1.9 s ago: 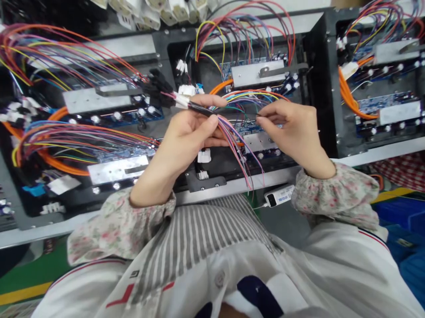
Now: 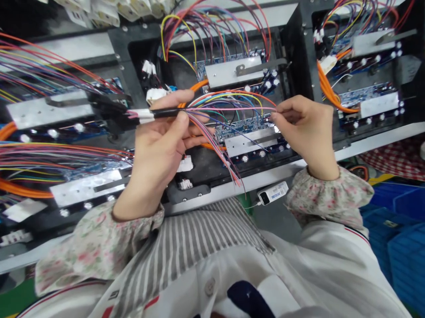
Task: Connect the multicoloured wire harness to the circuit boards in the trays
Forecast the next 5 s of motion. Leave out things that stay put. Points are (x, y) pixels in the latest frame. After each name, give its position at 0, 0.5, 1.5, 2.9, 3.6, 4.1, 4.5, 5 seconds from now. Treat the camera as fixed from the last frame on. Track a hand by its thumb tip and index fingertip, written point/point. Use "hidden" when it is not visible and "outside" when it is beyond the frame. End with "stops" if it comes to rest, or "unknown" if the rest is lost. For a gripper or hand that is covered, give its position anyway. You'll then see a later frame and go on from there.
left hand: (196, 114)/(193, 98) (193, 112)/(192, 99) (189, 114)/(193, 99) (193, 112)/(194, 102) (189, 111)/(194, 100) (188, 112)/(194, 108) (187, 110)/(188, 108) (188, 110)/(192, 101)
right hand: (272, 116)/(272, 118) (267, 117)/(269, 122) (251, 124)/(248, 128) (273, 118)/(271, 120) (267, 119)/(265, 121) (244, 138)/(236, 131) (253, 127)/(248, 131) (246, 124)/(243, 129)

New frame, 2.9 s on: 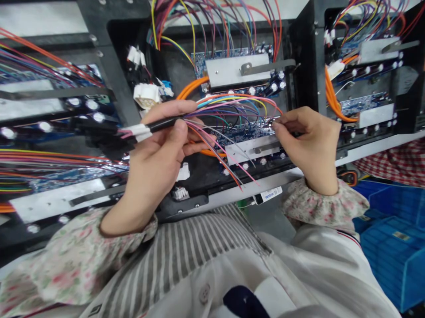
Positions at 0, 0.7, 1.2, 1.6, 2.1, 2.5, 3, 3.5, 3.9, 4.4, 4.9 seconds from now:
multicoloured wire harness with black connectors: (178, 120) (173, 121) (190, 124) (184, 120) (184, 119) (184, 120) (186, 118) (188, 116) (186, 117) stops
left hand: (195, 121)/(196, 108) (190, 119)/(195, 106) (187, 118)/(194, 114) (187, 117)/(187, 113) (188, 117)/(192, 105) (186, 118)/(194, 107) (186, 115)/(195, 106) (189, 115)/(197, 109) (186, 114)/(197, 109) (189, 117)/(195, 106) (184, 116)/(196, 108)
right hand: (277, 125)/(276, 128) (271, 126)/(268, 127) (247, 147)/(239, 138) (258, 136)/(253, 140) (250, 130)/(246, 135) (250, 129)/(245, 135) (245, 134)/(247, 139) (241, 128)/(236, 135) (232, 135)/(241, 141) (243, 129)/(239, 135) (234, 140)/(244, 145)

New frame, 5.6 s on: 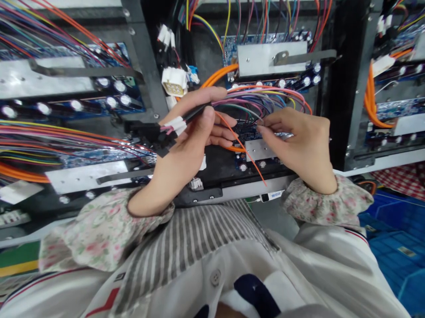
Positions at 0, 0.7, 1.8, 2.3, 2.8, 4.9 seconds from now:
multicoloured wire harness with black connectors: (205, 107) (233, 109) (98, 110) outside hidden hidden
black tray with two circuit boards: (244, 90) (244, 90) (129, 99) outside stops
black tray with two circuit boards: (395, 79) (395, 79) (395, 79) (395, 79) (172, 122) outside
black tray with two circuit boards: hidden hidden hidden hidden (323, 103) (109, 142)
left hand: (216, 109)/(229, 96) (217, 136)/(234, 118) (86, 144)/outside unknown
right hand: (262, 127)/(259, 132) (277, 127)/(274, 130) unknown

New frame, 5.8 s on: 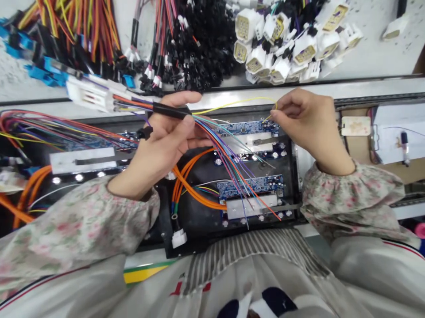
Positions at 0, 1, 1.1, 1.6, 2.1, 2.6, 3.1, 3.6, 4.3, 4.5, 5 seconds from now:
multicoloured wire harness with white connector: (179, 113) (170, 112) (170, 112) (171, 112) (167, 111) (169, 112) (162, 110) (160, 108) (164, 111) (165, 110) (167, 114)
left hand: (207, 120)/(198, 100) (190, 115)/(183, 93) (190, 114)/(184, 94) (188, 111)/(184, 95) (184, 109)/(180, 92) (189, 109)/(182, 92) (181, 109)/(175, 89) (182, 106)/(174, 89) (181, 106)/(174, 84) (183, 107)/(176, 89) (188, 114)/(184, 105)
right hand: (272, 112)/(270, 114) (247, 120)/(246, 123) (248, 118)/(246, 122) (236, 130)/(243, 129) (263, 118)/(264, 120) (261, 117)/(265, 123) (229, 121)/(226, 124) (224, 126)/(220, 130) (249, 118)/(252, 120) (244, 121)/(247, 124) (237, 133)/(241, 131)

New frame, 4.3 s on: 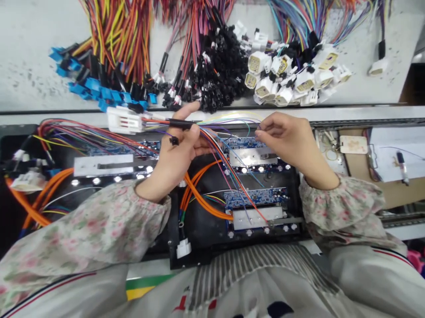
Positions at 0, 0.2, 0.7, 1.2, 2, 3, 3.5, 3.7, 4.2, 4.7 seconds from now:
multicoloured wire harness with white connector: (186, 125) (186, 125) (191, 128) (191, 131) (188, 131) (188, 130) (195, 132) (198, 132) (203, 134) (199, 134)
left hand: (203, 122)/(196, 104) (205, 123)/(198, 108) (209, 129)/(204, 121) (213, 134)/(211, 116) (209, 132)/(208, 117) unknown
right hand: (257, 134)/(260, 135) (253, 136)/(255, 139) (246, 146)/(250, 144) (266, 133)/(267, 136) (265, 135)/(263, 137) (248, 158)/(248, 163) unknown

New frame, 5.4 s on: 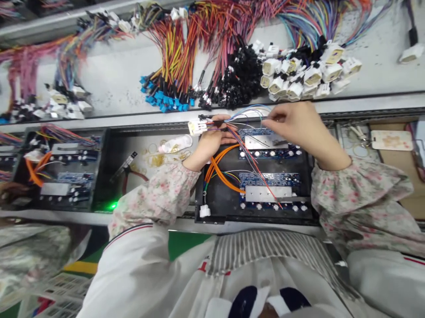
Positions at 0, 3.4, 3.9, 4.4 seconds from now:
right hand: (263, 124)/(265, 126) (235, 317)/outside (223, 301)/(221, 316) (286, 267)/(275, 257)

